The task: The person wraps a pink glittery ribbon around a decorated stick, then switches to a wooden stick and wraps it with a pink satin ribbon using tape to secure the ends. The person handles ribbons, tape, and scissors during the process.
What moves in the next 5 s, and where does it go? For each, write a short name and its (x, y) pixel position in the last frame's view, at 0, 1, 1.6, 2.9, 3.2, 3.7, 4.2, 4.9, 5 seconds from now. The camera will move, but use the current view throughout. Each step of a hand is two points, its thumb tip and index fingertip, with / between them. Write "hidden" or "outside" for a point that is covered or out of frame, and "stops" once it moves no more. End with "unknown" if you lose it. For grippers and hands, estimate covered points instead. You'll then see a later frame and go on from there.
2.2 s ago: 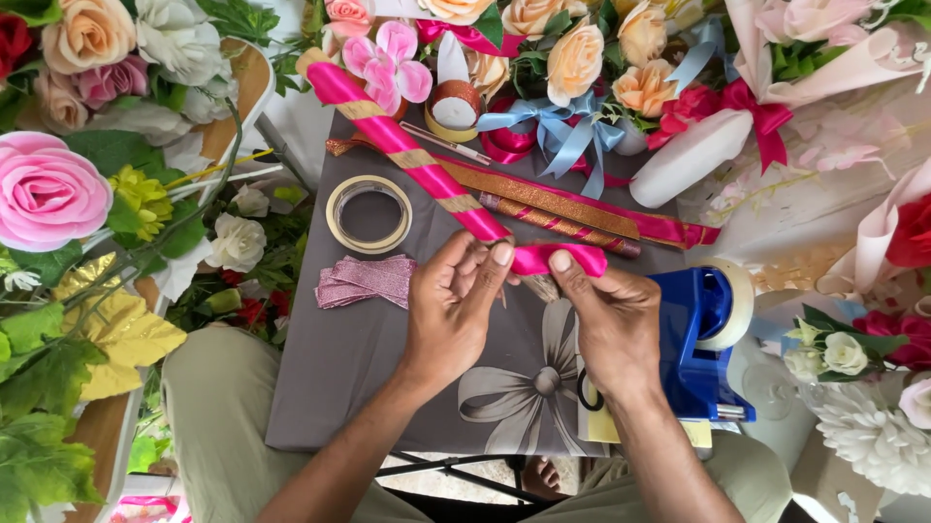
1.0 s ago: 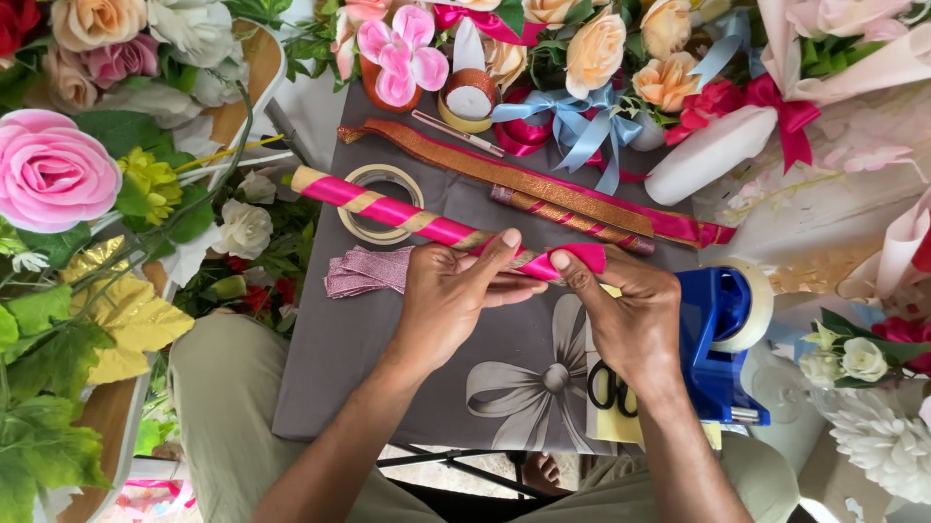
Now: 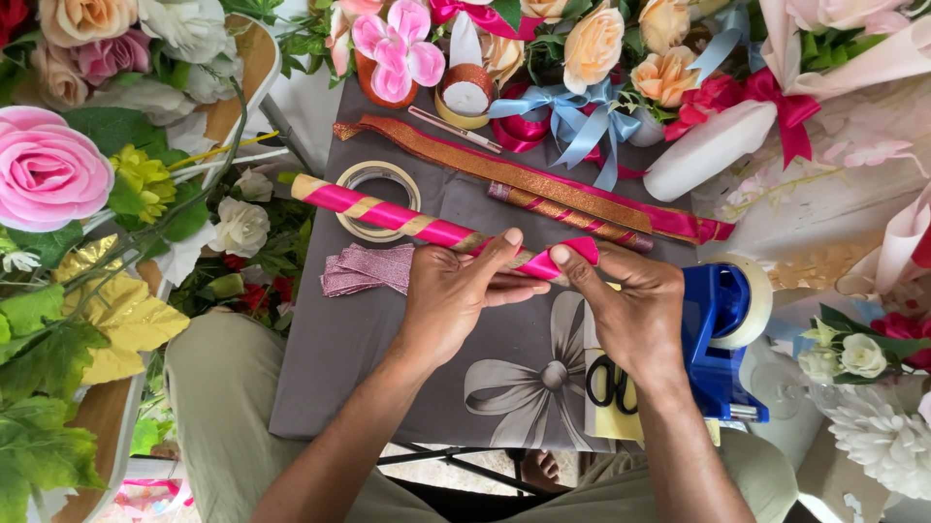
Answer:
wooden stick wrapped in pink satin ribbon: (439, 232) (447, 238) (432, 234) (431, 232) (428, 232) (427, 242) (418, 257) stops
left hand: (523, 236)/(521, 253) (533, 234)/(535, 263) (530, 244)/(524, 257) (527, 235)/(516, 259) (531, 238)/(522, 256) (533, 249)/(529, 259) (530, 261)/(535, 249) (539, 278)/(529, 260) (538, 278)/(527, 260)
right hand: (551, 252)/(550, 255) (559, 259)/(556, 262) (555, 251)/(549, 260) (549, 259)/(545, 255) (552, 256)/(548, 255) (555, 259)/(550, 249) (549, 275)/(553, 251) (539, 292)/(552, 266) (536, 292)/(550, 265)

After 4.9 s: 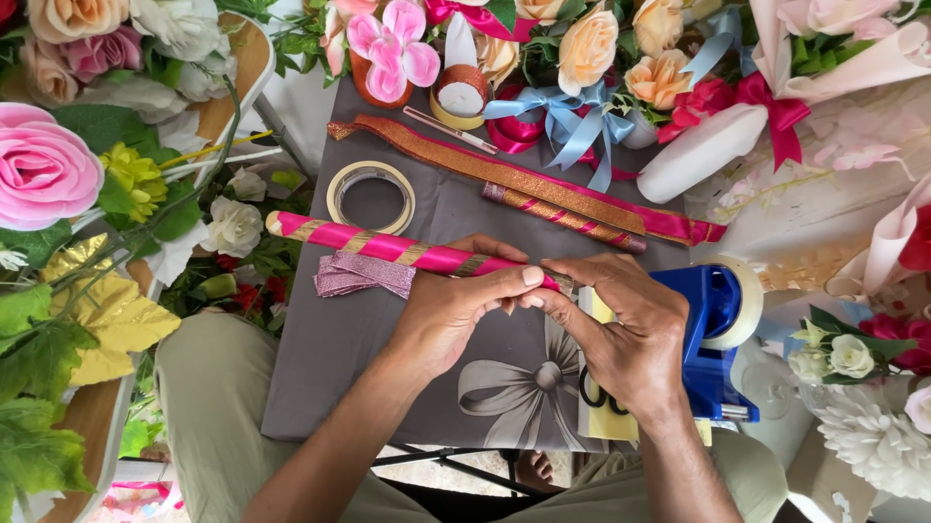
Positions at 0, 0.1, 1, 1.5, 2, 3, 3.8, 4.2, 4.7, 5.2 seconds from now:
wooden stick wrapped in pink satin ribbon: (422, 256) (418, 257) (406, 252) (408, 248) (413, 248) (432, 269) (434, 270) (429, 279) (412, 257) (414, 259)
left hand: (534, 279)/(524, 260) (533, 279)/(522, 261) (532, 281)/(518, 262) (544, 292)/(536, 259) (542, 297)/(535, 269) (574, 341)/(564, 322) (581, 357)/(571, 334) (578, 360)/(568, 332) (559, 330)/(551, 306) (558, 330)/(550, 309)
right hand: (533, 293)/(547, 267) (531, 293)/(545, 266) (544, 285)/(535, 262) (547, 284)/(545, 255) (563, 288)/(551, 268) (664, 452)/(653, 442) (676, 459)/(667, 458) (646, 395)/(646, 389) (584, 327)/(584, 325) (579, 318)/(577, 324)

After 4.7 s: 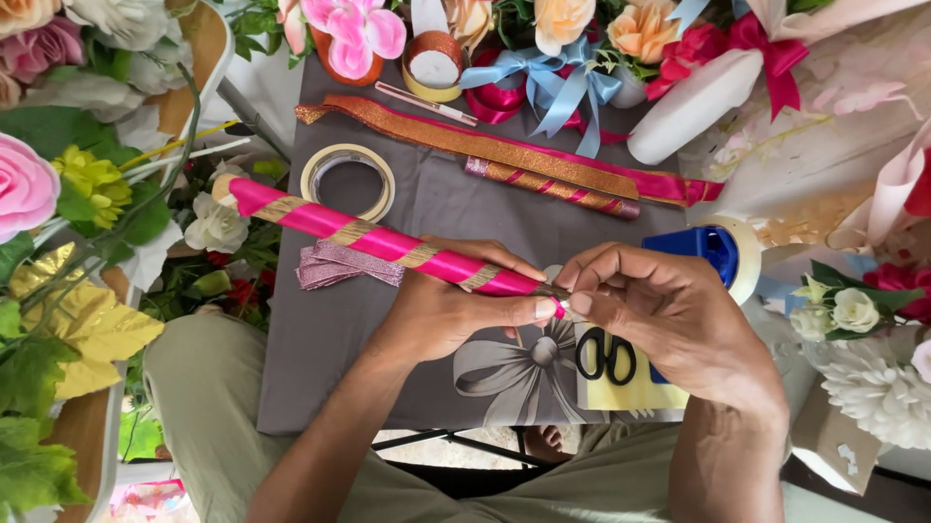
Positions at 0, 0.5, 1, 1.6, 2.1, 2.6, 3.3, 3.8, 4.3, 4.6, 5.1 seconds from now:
wooden stick wrapped in pink satin ribbon: (393, 247) (396, 249) (393, 248) (386, 258) (392, 250) (389, 238) (356, 247) (347, 256) (359, 256) (380, 267) (439, 303)
orange-gold glitter ribbon strip: (484, 147) (484, 147) (484, 147) (484, 147) (484, 147) (484, 147) (484, 147) (493, 152) (499, 150) (491, 130) (522, 183)
left hand: (551, 312)/(542, 287) (550, 311)/(541, 289) (549, 311)/(538, 288) (540, 326)/(538, 293) (532, 321)/(533, 289) (527, 326)/(528, 289) (231, 167)/(294, 210) (236, 136)/(284, 193) (282, 130)/(316, 189) (354, 141)/(384, 182) (446, 173)/(452, 209)
right hand: (577, 306)/(576, 304) (571, 297)/(570, 304) (561, 307)/(568, 301) (561, 296)/(550, 300) (553, 300)/(545, 293) (537, 308)/(533, 335) (478, 287)/(482, 311) (412, 135)/(418, 124) (420, 117)/(431, 121) (445, 106)/(445, 97) (501, 189)/(492, 194)

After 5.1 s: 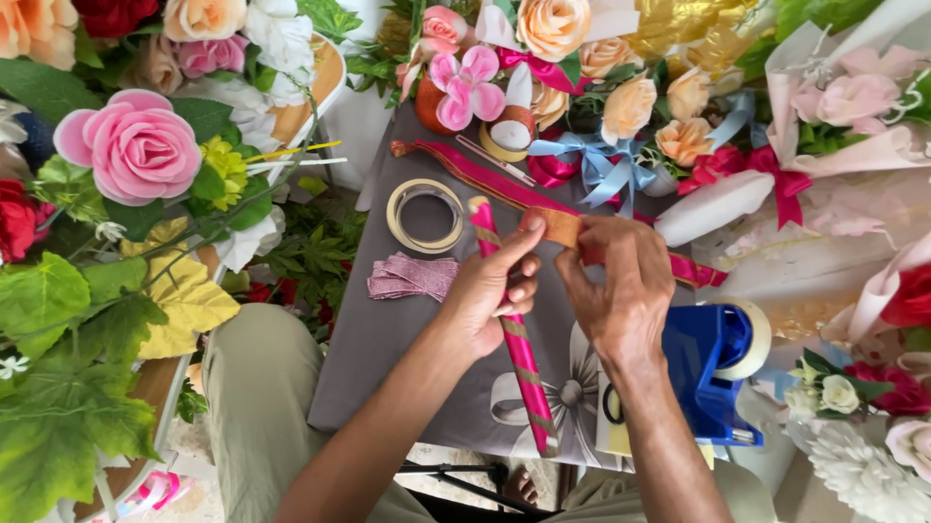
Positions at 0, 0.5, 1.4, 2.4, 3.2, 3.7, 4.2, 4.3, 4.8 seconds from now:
wooden stick wrapped in pink satin ribbon: (514, 327) (473, 299) (529, 353) (540, 375) (544, 369) (534, 364) (530, 356) stops
orange-gold glitter ribbon strip: (596, 240) (579, 353) (587, 371) (562, 384) stops
left hand: (544, 220)/(536, 249) (526, 230)/(494, 250) (617, 332)/(596, 340) (609, 304)/(607, 348) (613, 301)/(614, 350) (607, 315)/(612, 324) (607, 323)/(611, 318) stops
right hand: (582, 241)/(581, 243) (633, 390)/(615, 392) (627, 305)/(635, 303) (612, 327)/(637, 316) (616, 322)/(627, 286) (611, 326)/(621, 288) (620, 324)/(627, 288) stops

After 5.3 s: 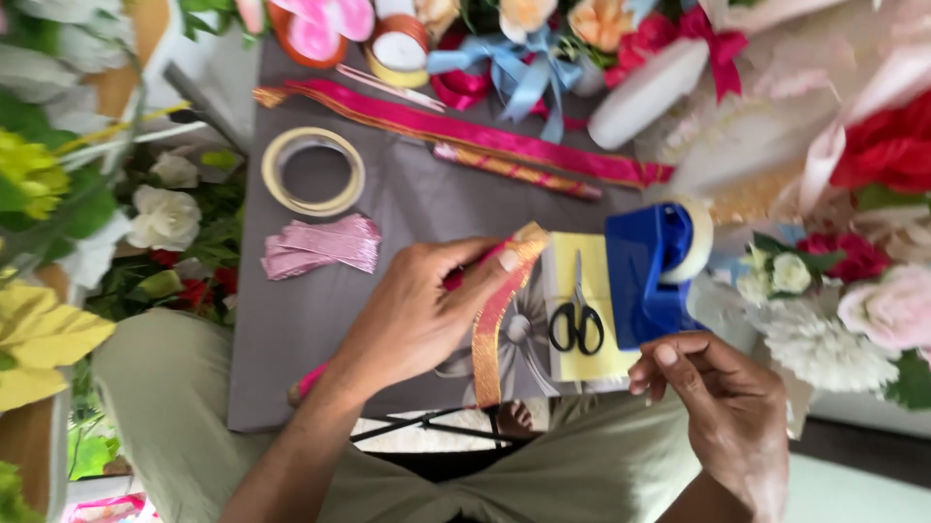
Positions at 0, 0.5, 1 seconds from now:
wooden stick wrapped in pink satin ribbon: (419, 312) (444, 319) (442, 324)
orange-gold glitter ribbon strip: (487, 320) (510, 324) (505, 329)
left hand: (516, 261)/(522, 273) (528, 272)/(530, 294) (537, 280)/(538, 303)
right hand: (662, 352)/(645, 352) (640, 393)/(632, 382) (621, 382)/(616, 378)

